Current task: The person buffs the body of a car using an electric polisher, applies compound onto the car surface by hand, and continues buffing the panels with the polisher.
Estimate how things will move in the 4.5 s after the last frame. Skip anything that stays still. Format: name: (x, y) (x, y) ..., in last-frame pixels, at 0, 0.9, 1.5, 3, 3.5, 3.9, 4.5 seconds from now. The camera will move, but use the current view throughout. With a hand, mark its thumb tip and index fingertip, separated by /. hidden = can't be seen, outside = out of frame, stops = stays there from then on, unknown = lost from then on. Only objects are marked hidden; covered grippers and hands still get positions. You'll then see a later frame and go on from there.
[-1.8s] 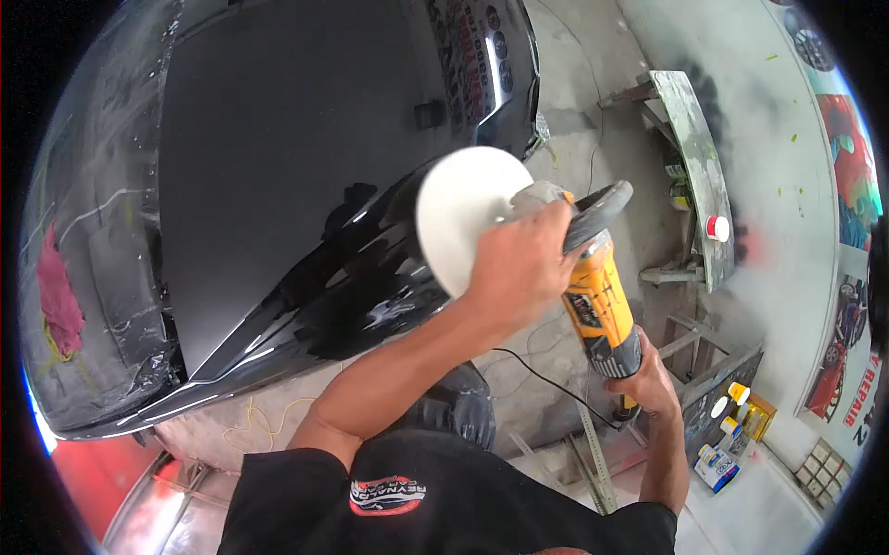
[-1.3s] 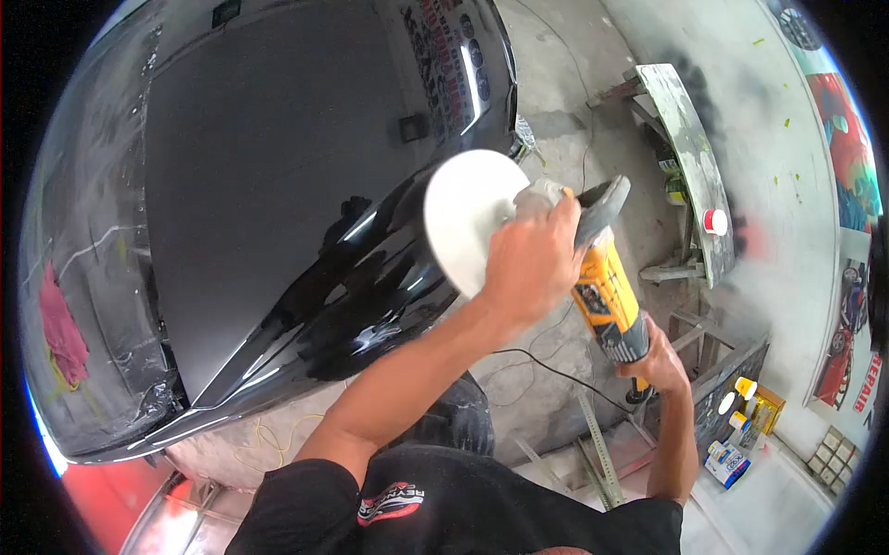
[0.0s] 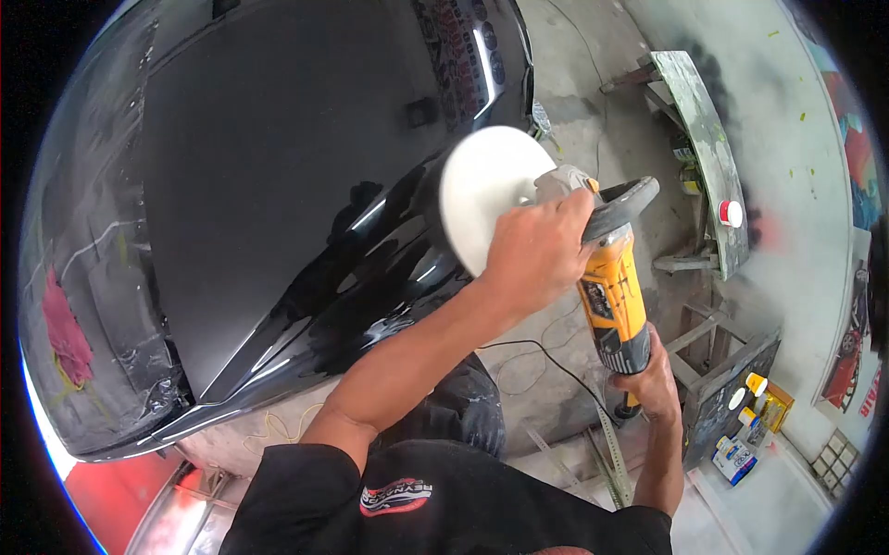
yellow electric polisher with white pad: (594, 241) (612, 180) (580, 164) (342, 411) (414, 377) (437, 358) (388, 298)
left hand: (592, 242)/(579, 220) (633, 141)/(607, 126) (577, 131)/(544, 118) (292, 448)/(265, 438) (375, 399)/(355, 377) (406, 367)/(397, 342) (333, 291)/(308, 269)
right hand: (610, 382)/(627, 325) (642, 307)/(643, 265) (635, 317)/(641, 261) (419, 497)/(437, 455) (469, 483)/(496, 442) (483, 472)/(503, 437) (478, 444)/(495, 392)

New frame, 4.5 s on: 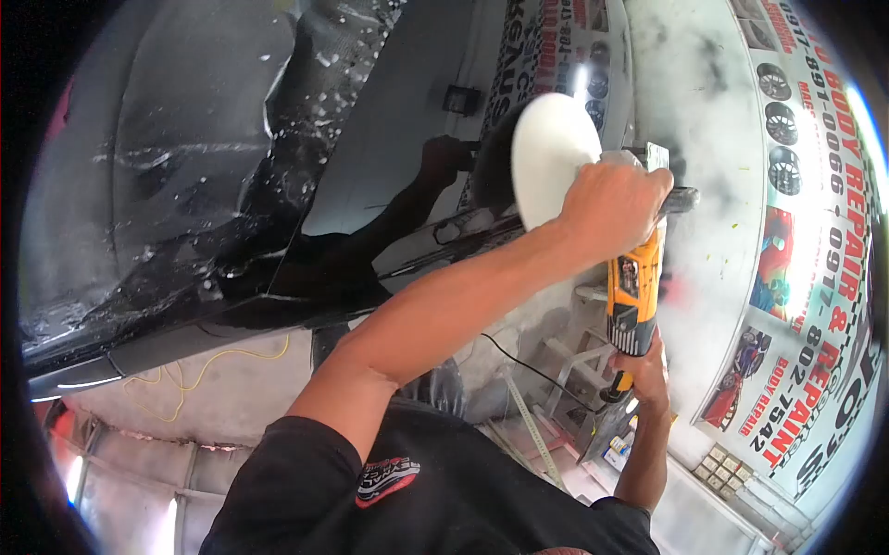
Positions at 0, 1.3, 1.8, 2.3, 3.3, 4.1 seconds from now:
yellow electric polisher with white pad: (628, 233) (662, 119) (593, 297) (538, 370) (650, 163) (613, 161)
left hand: (651, 214)/(645, 191) (682, 78)/(670, 62) (610, 301)/(616, 281) (546, 391)/(548, 382) (667, 137)/(662, 124) (621, 155)/(616, 136)
right hand: (614, 361)/(625, 322) (652, 239)/(655, 206) (557, 399)/(578, 363) (495, 456)/(525, 423) (647, 260)/(652, 234) (622, 284)/(638, 238)

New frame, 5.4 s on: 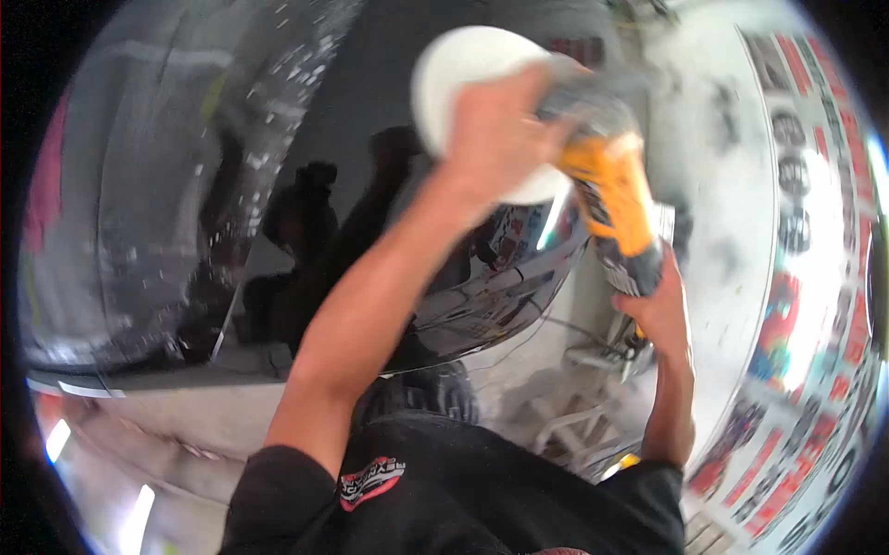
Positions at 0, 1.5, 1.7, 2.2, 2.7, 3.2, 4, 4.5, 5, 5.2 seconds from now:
yellow electric polisher with white pad: (592, 150) (736, 201) (724, 221) (714, 115) (683, 119) (678, 271) (659, 278) (687, 123) (712, 182) (714, 182)
left hand: (583, 119)/(572, 76) (754, 168)/(753, 155) (738, 196)/(738, 184) (726, 75)/(709, 61) (704, 93)/(681, 67) (699, 251)/(698, 236) (686, 268)/(685, 250) (694, 47)/(677, 17) (729, 141)/(724, 124) (727, 145)/(718, 133)
right hand: (618, 293)/(639, 237) (704, 302)/(708, 263) (702, 318)/(709, 286) (716, 211)/(716, 189) (684, 235)/(689, 212) (666, 361)/(673, 335) (651, 370)/(660, 341) (662, 274)/(669, 215) (677, 285)/(684, 252) (686, 275)/(692, 250)

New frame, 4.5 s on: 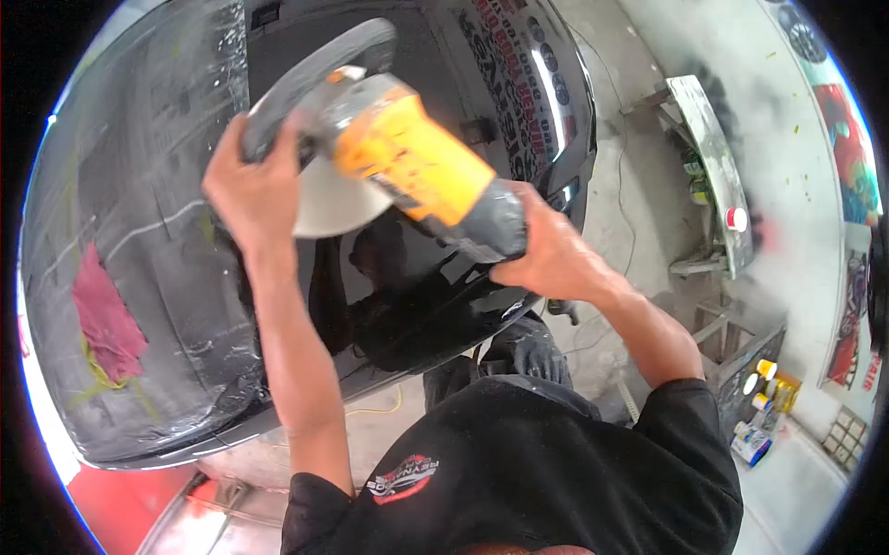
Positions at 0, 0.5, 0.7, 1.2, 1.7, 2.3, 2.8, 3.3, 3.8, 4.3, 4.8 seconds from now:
yellow electric polisher with white pad: (378, 142) (570, 98) (587, 89) (303, 90) (554, 85) (415, 211) (386, 389) (535, 357) (563, 347) (414, 432) (512, 396)
left hand: (295, 109)/(272, 106) (543, 39)/(527, 25) (570, 36)/(555, 30) (215, 78)/(193, 90) (520, 31)/(502, 21) (346, 187)/(330, 176) (341, 406)/(327, 398) (515, 359)/(508, 356) (550, 346)/(549, 332) (374, 457)/(369, 460) (493, 396)/(492, 385)
right hand: (502, 266)/(505, 189) (601, 237)/(611, 187) (616, 218)/(625, 178) (437, 180)/(430, 115) (597, 221)/(604, 168) (518, 322)/(527, 250) (472, 444)/(482, 398) (544, 443)/(571, 405) (576, 433)/(600, 395) (463, 481)/(482, 448) (521, 462)/(551, 430)

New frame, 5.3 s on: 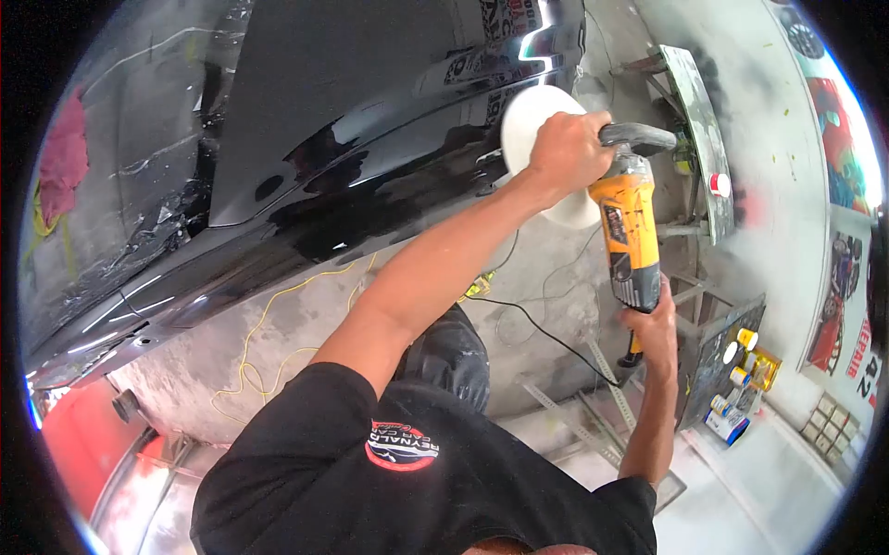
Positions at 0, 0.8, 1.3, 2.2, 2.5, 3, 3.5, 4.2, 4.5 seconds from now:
yellow electric polisher with white pad: (617, 189) (557, 186) (616, 143) (605, 139) (636, 115) (524, 179) (465, 231) (626, 123) (606, 106)
left hand: (614, 150)/(607, 140) (540, 176)/(529, 162) (612, 110)/(607, 95) (604, 108)/(605, 88) (641, 87)/(633, 75) (499, 197)/(487, 180) (419, 262)/(406, 253) (629, 87)/(623, 76) (612, 69)/(611, 58)
right hand: (624, 313)/(643, 272) (600, 318)/(620, 261) (630, 266)/(644, 230) (626, 269)/(639, 228) (648, 231)/(654, 206) (589, 322)/(605, 260) (567, 351)/(576, 273) (654, 242)/(660, 212) (632, 215)/(637, 192)

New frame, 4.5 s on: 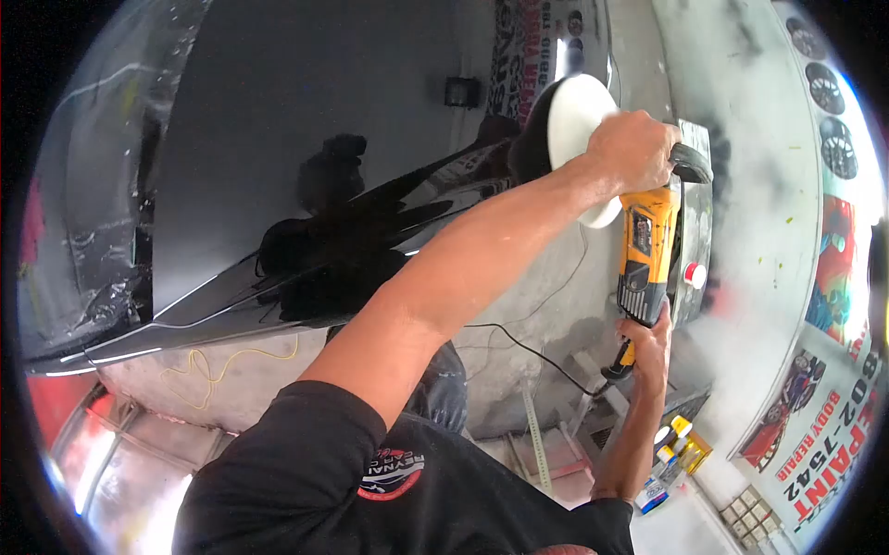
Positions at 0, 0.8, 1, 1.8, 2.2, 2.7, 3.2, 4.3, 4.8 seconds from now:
yellow electric polisher with white pad: (642, 203) (384, 361) (440, 315) (682, 181) (433, 346) (309, 408) (408, 405) (622, 290) (550, 354)
left hand: (667, 167)/(670, 152) (309, 471)/(282, 477) (358, 418)/(314, 422) (694, 142)/(680, 109) (329, 445)/(296, 441) (249, 450)/(234, 454) (357, 433)/(343, 428) (644, 258)/(646, 231) (535, 390)/(526, 371)
right hand: (628, 328)/(640, 299) (508, 465)/(538, 399) (535, 444)/(570, 377) (691, 333)/(715, 284) (559, 460)/(613, 390) (411, 484)/(434, 440) (427, 474)/(470, 443) (570, 442)/(615, 396) (544, 487)/(589, 432)

